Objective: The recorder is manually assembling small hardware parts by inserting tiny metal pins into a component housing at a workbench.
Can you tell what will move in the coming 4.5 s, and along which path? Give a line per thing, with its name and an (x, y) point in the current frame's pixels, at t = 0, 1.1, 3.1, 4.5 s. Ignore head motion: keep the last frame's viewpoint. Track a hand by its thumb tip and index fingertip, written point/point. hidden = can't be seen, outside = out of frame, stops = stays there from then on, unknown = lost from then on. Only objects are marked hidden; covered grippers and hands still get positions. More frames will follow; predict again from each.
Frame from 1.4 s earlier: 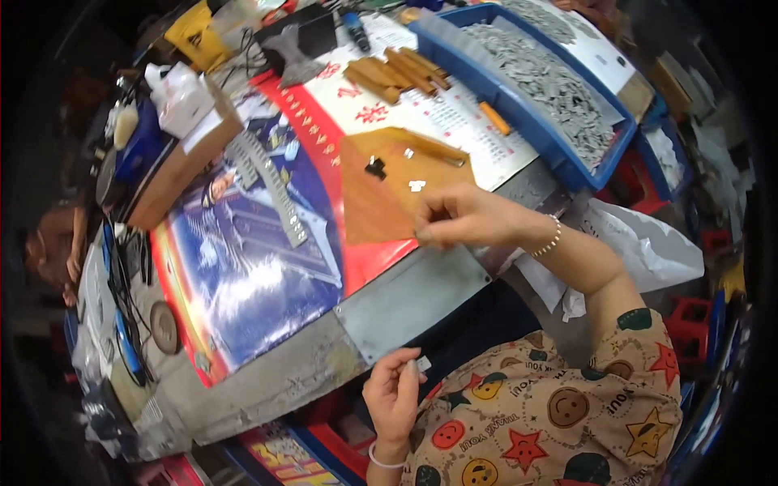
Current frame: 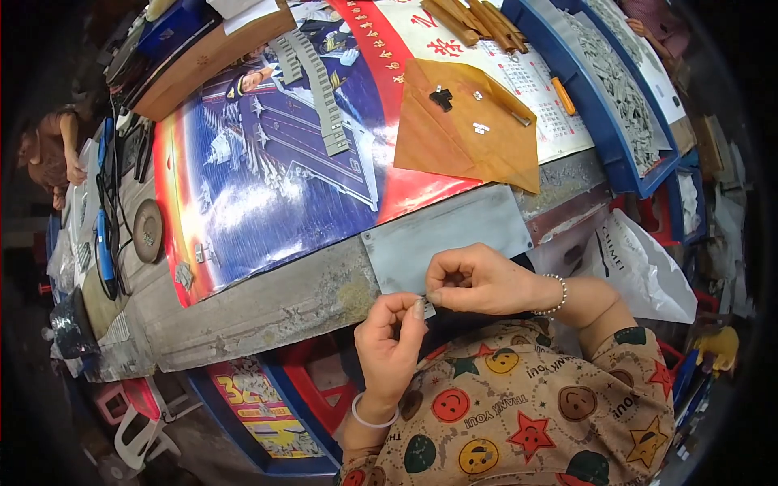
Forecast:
left hand: (417, 306)/(417, 302) (416, 310)/(394, 288) (425, 320)/(399, 292) (427, 314)/(408, 284)

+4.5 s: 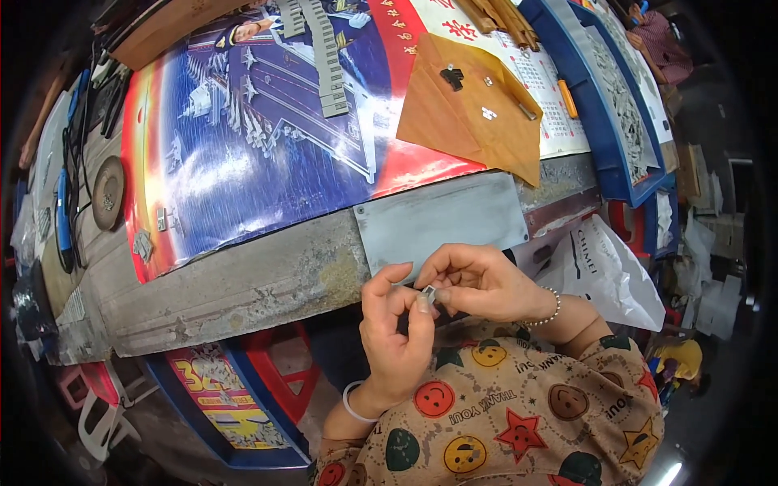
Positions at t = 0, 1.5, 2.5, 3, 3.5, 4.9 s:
small grey metal housing: (428, 295) (424, 298) (429, 306) (406, 283) (397, 264) (295, 48)
left hand: (420, 301)/(402, 267) (418, 303)/(403, 269) (408, 304)/(393, 262) (391, 299)/(381, 273) (379, 274)/(377, 253) (285, 60)/(280, 53)
right hand: (441, 293)/(422, 286) (433, 297)/(422, 283) (444, 314)/(433, 293) (428, 293)/(420, 270) (439, 278)/(427, 247) (463, 257)/(472, 237)

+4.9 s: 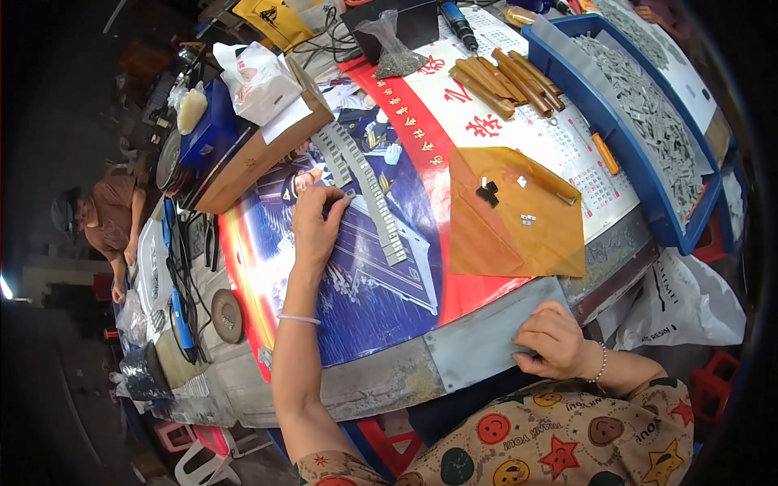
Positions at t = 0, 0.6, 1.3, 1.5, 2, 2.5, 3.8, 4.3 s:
small grey metal housing: (283, 346) (283, 346) (283, 346) (288, 344) (330, 373) (419, 394) (495, 403) (488, 407)
left hand: (344, 203)/(338, 198) (341, 197)/(334, 191) (284, 362)/(274, 353) (285, 342)/(278, 334) (328, 372)/(313, 348) (409, 397)/(398, 363) (487, 402)/(490, 389) (481, 404)/(486, 392)
right hand: (518, 353)/(520, 340) (518, 348)/(520, 339) (524, 331)/(524, 329) (523, 330)/(524, 330) (513, 359)/(512, 355) (453, 394)/(434, 393) (524, 345)/(523, 333) (538, 218)/(538, 211)

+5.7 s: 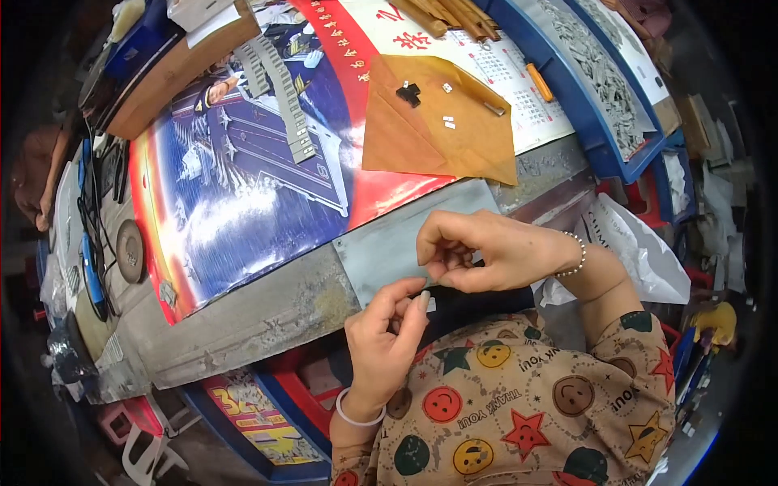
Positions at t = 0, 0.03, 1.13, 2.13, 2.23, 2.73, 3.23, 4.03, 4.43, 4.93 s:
small grey metal housing: (429, 304) (429, 305) (420, 317) (407, 309) (406, 308) (403, 308) (400, 313) (409, 319) (417, 321) (419, 319)
tiny silver metal pin: (429, 284) (429, 286) (415, 300) (407, 303) (406, 302) hidden hidden hidden hidden hidden
left hand: (421, 300)/(418, 284) (421, 301)/(419, 286) (409, 309)/(413, 300) (403, 313)/(387, 290) (400, 314)/(382, 292) (401, 316)/(380, 294) (398, 325)/(372, 313) (407, 324)/(392, 302) (416, 324)/(402, 304) (416, 324)/(402, 300)
right hand: (444, 281)/(431, 260) (443, 284)/(429, 262) (421, 293)/(428, 295) (426, 301)/(429, 295) (427, 301)/(430, 294) (420, 303)/(426, 295) (409, 304)/(410, 292) (426, 305)/(414, 312) (425, 304)/(423, 313) (434, 314)/(421, 310)

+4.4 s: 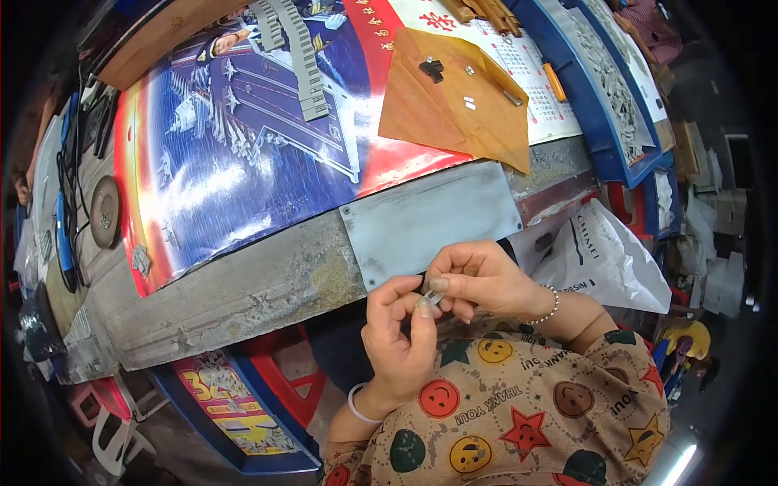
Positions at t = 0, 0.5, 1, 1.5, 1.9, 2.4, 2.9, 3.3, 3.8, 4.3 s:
small grey metal housing: (432, 298) (432, 296) (435, 298) (442, 288) (431, 271) (268, 71) (280, 57) (279, 49) stops
left hand: (424, 304)/(410, 280) (423, 303)/(409, 276) (418, 303)/(404, 275) (425, 302)/(419, 276) (405, 288)/(404, 266) (259, 93)/(256, 83) (268, 79)/(262, 70) (267, 69)/(261, 64) (262, 68)/(256, 64) (161, 272)/(155, 267)
right hand: (437, 282)/(432, 292) (444, 293)/(430, 288) (446, 303)/(430, 292) (452, 297)/(440, 276) (449, 287)/(438, 260) (479, 222)/(485, 202) (476, 221)/(482, 204) (474, 222)/(477, 207) (475, 214)/(478, 205) (482, 205)/(484, 197)

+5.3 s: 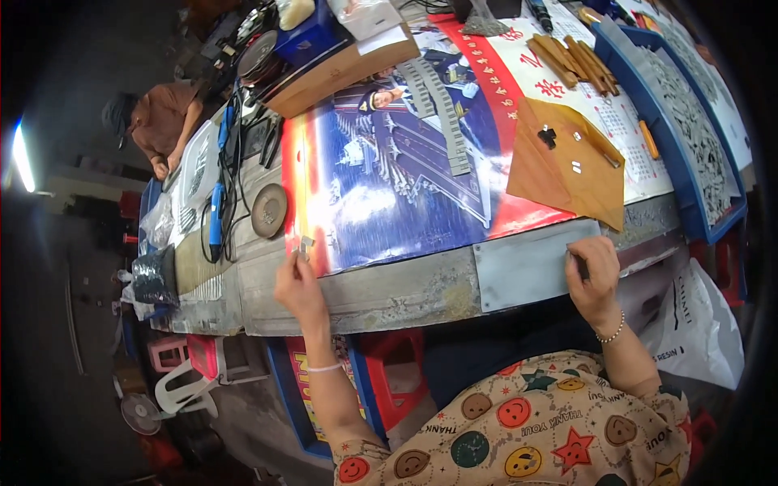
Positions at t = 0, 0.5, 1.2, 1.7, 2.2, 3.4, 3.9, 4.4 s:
small grey metal housing: (295, 247) (469, 305) (490, 313) (505, 318) (518, 321) (520, 324) (525, 325) (529, 326)
left hand: (303, 257)/(300, 251) (448, 315)/(456, 302) (503, 325)/(502, 322) (486, 315)/(489, 315) (504, 318)/(505, 313) (512, 322)/(513, 316) (516, 324)/(518, 317) (521, 325)/(523, 316)
right hand: (576, 254)/(576, 248) (510, 308)/(501, 296) (518, 335)/(504, 306) (518, 329)/(514, 321) (526, 320)/(523, 326) (584, 173)/(581, 165) (578, 173)/(580, 168) (578, 176)/(580, 168)

